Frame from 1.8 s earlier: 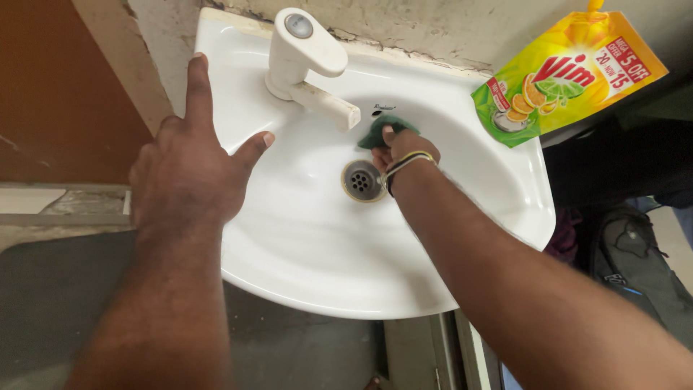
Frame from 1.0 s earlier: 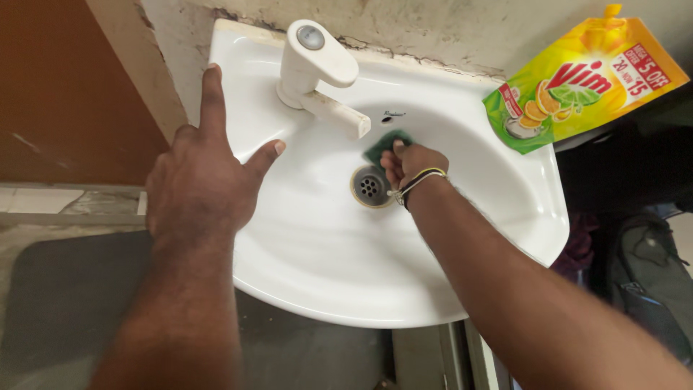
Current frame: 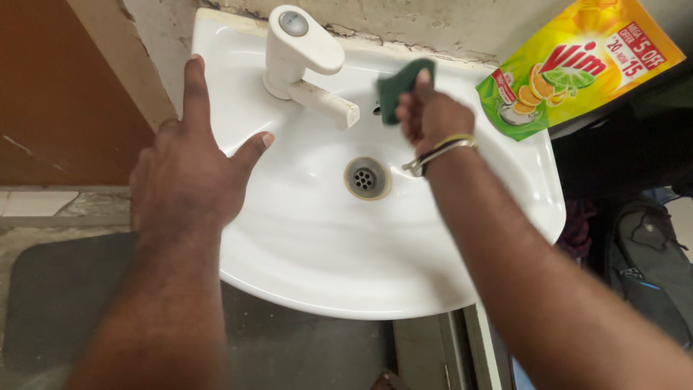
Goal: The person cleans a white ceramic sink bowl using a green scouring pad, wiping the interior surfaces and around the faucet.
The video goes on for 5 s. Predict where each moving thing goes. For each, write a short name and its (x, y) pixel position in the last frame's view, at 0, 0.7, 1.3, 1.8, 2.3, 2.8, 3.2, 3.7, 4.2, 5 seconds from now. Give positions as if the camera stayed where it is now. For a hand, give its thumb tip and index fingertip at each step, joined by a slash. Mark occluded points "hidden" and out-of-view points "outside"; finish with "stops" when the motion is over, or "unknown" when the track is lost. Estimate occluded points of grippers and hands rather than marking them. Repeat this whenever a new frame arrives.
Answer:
green scouring pad: (403, 89) (325, 110) (449, 115) (396, 94) (345, 81) (406, 130) (447, 163) (491, 197) (332, 266) (313, 168)
left hand: (270, 138)/(187, 57) (271, 139)/(188, 57) (268, 141)/(183, 62) (270, 143)/(187, 58) (272, 141)/(190, 58) (276, 142)/(206, 112) (257, 131)/(198, 140) (260, 125)/(241, 125) (269, 131)/(234, 122) (252, 134)/(190, 131)
right hand: (420, 74)/(414, 92) (334, 116)/(326, 83) (447, 127)/(458, 106) (398, 105)/(396, 78) (361, 92)/(339, 78) unknown

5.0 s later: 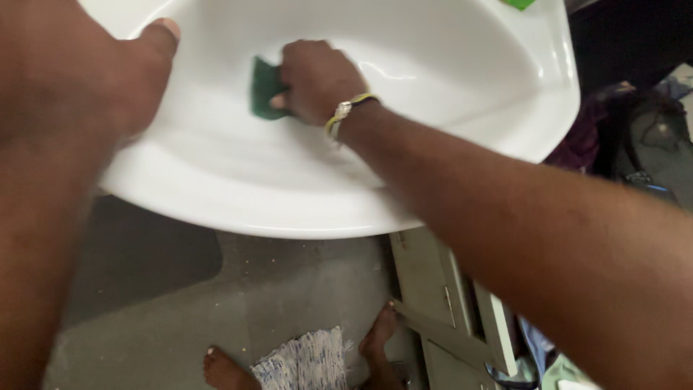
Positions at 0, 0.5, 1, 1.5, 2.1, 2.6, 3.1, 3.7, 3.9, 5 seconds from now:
green scouring pad: (271, 89) (259, 132) (399, 95) (354, 151) (253, 105) (371, 68) (327, 163) (271, 101) (252, 144) (332, 151)
left hand: (165, 33)/(84, 33) (168, 27)/(83, 18) (168, 41)/(66, 9) (169, 51)/outside (183, 54)/outside (179, 48)/(61, 12) (164, 39)/outside (191, 50)/(85, 18) (190, 44)/(86, 26) (183, 50)/(79, 37)
right hand: (279, 103)/(295, 83) (280, 142)/(279, 133) (406, 107)/(413, 92) (354, 160)/(381, 161) (245, 89)/(274, 93) (366, 63)/(399, 62) (312, 162)/(364, 164) (256, 92)/(285, 107) (237, 142)/(282, 156) (328, 157)/(353, 152)

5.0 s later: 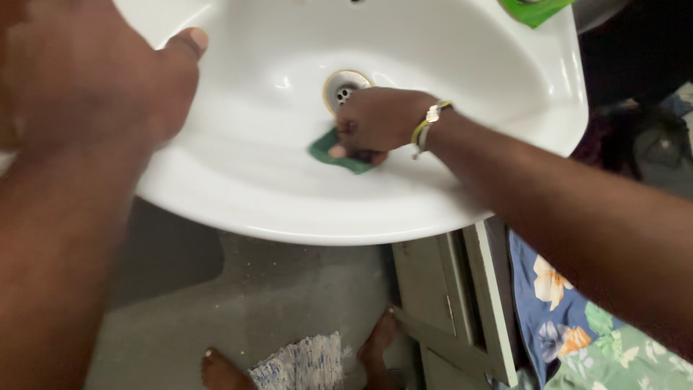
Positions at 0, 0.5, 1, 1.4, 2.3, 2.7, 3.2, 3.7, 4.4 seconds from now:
green scouring pad: (339, 151) (280, 140) (273, 143) (266, 139) (354, 196) (409, 184) (390, 186) (381, 211) (313, 177)
left hand: (195, 49)/(94, 35) (187, 50)/outside (185, 59)/outside (187, 65)/outside (153, 67)/outside (277, 158)/(228, 81) (305, 263)/(257, 178) (288, 274)/(234, 192) (337, 245)/(289, 112)
right hand: (334, 156)/(359, 152) (269, 143)/(297, 142) (262, 145)/(290, 145) (259, 139)/(285, 140) (356, 215)/(372, 207) (406, 198)/(429, 192) (391, 199)/(410, 193) (376, 224)/(401, 221) (324, 208)/(316, 183)

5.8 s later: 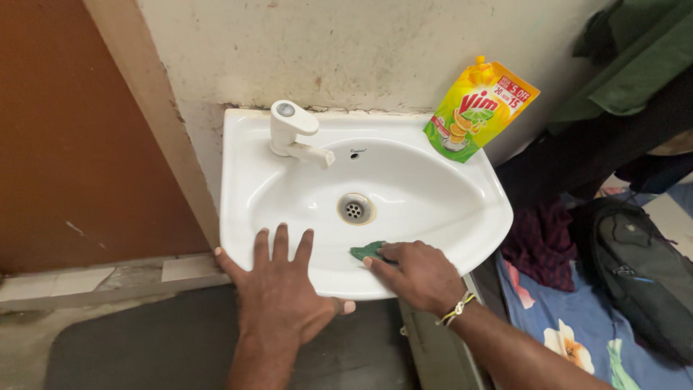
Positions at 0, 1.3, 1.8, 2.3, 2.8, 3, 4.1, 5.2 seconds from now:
green scouring pad: (371, 252) (370, 260) (370, 258) (368, 259) (307, 258) (310, 257) (263, 178) (395, 266)
left hand: (355, 310)/(303, 232) (354, 314)/(306, 233) (354, 313)/(305, 232) (356, 313)/(305, 229) (354, 317)/(307, 237) (347, 314)/(304, 248) (300, 225)/(251, 176) (362, 296)/(334, 236)
right hand: (372, 263)/(384, 263) (371, 269)/(377, 263) (370, 270)/(377, 263) (371, 269)/(374, 265) (331, 277)/(312, 260) (330, 276)/(311, 256) (399, 246)/(409, 250) (411, 281)/(399, 260)

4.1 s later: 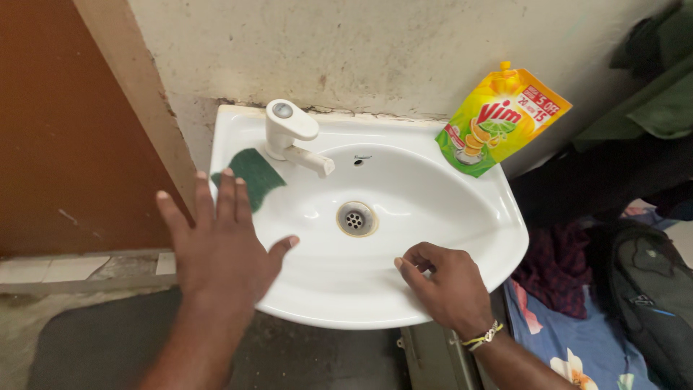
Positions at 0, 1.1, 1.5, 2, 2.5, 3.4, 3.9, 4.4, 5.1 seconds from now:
green scouring pad: (249, 179) (392, 284) (465, 211) (393, 174) (452, 237) (434, 265) (305, 276) (438, 250) (397, 278)
left hand: (289, 233)/(237, 176) (352, 317)/(326, 246) (307, 272)/(272, 226) (308, 271)/(275, 229) (306, 272)/(273, 228) (313, 272)/(279, 232) (315, 271)/(278, 226) (312, 272)/(277, 228) (313, 273)/(278, 239)
right hand: (398, 261)/(410, 263) (409, 304)/(398, 276) (458, 247)/(467, 206) (371, 224)/(393, 171) (442, 255)/(458, 252) (437, 254)/(454, 269) (308, 309)/(315, 290) (436, 261)/(443, 261) (397, 290)/(406, 283)

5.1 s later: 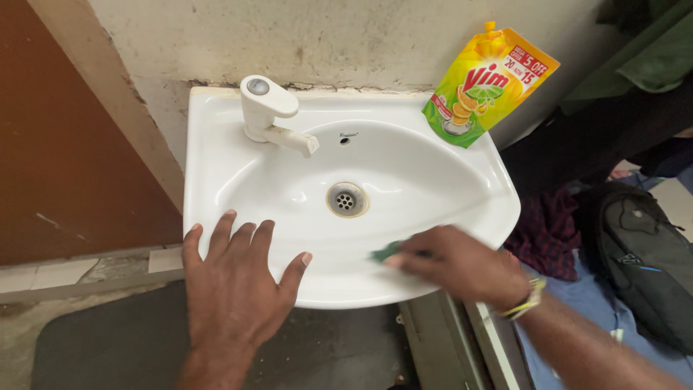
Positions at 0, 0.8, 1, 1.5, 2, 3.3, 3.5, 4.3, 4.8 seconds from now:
green scouring pad: (390, 253) (358, 266) (459, 214) (285, 244) (417, 204) (364, 175) (403, 195) (339, 254) (368, 262)
left hand: (304, 254)/(267, 222) (301, 250)/(268, 232) (304, 252)/(270, 241) (295, 247)/(268, 208) (283, 252)/(268, 213) (286, 246)/(269, 204) (279, 250)/(272, 218) (274, 252)/(273, 230) (272, 254)/(269, 223)
right hand: (391, 265)/(400, 259) (366, 326)/(364, 257) (460, 248)/(462, 217) (288, 296)/(275, 244) (419, 220)/(418, 200) (369, 221)/(360, 177) (393, 228)/(407, 217) (342, 312)/(348, 261) (363, 265)/(383, 265)

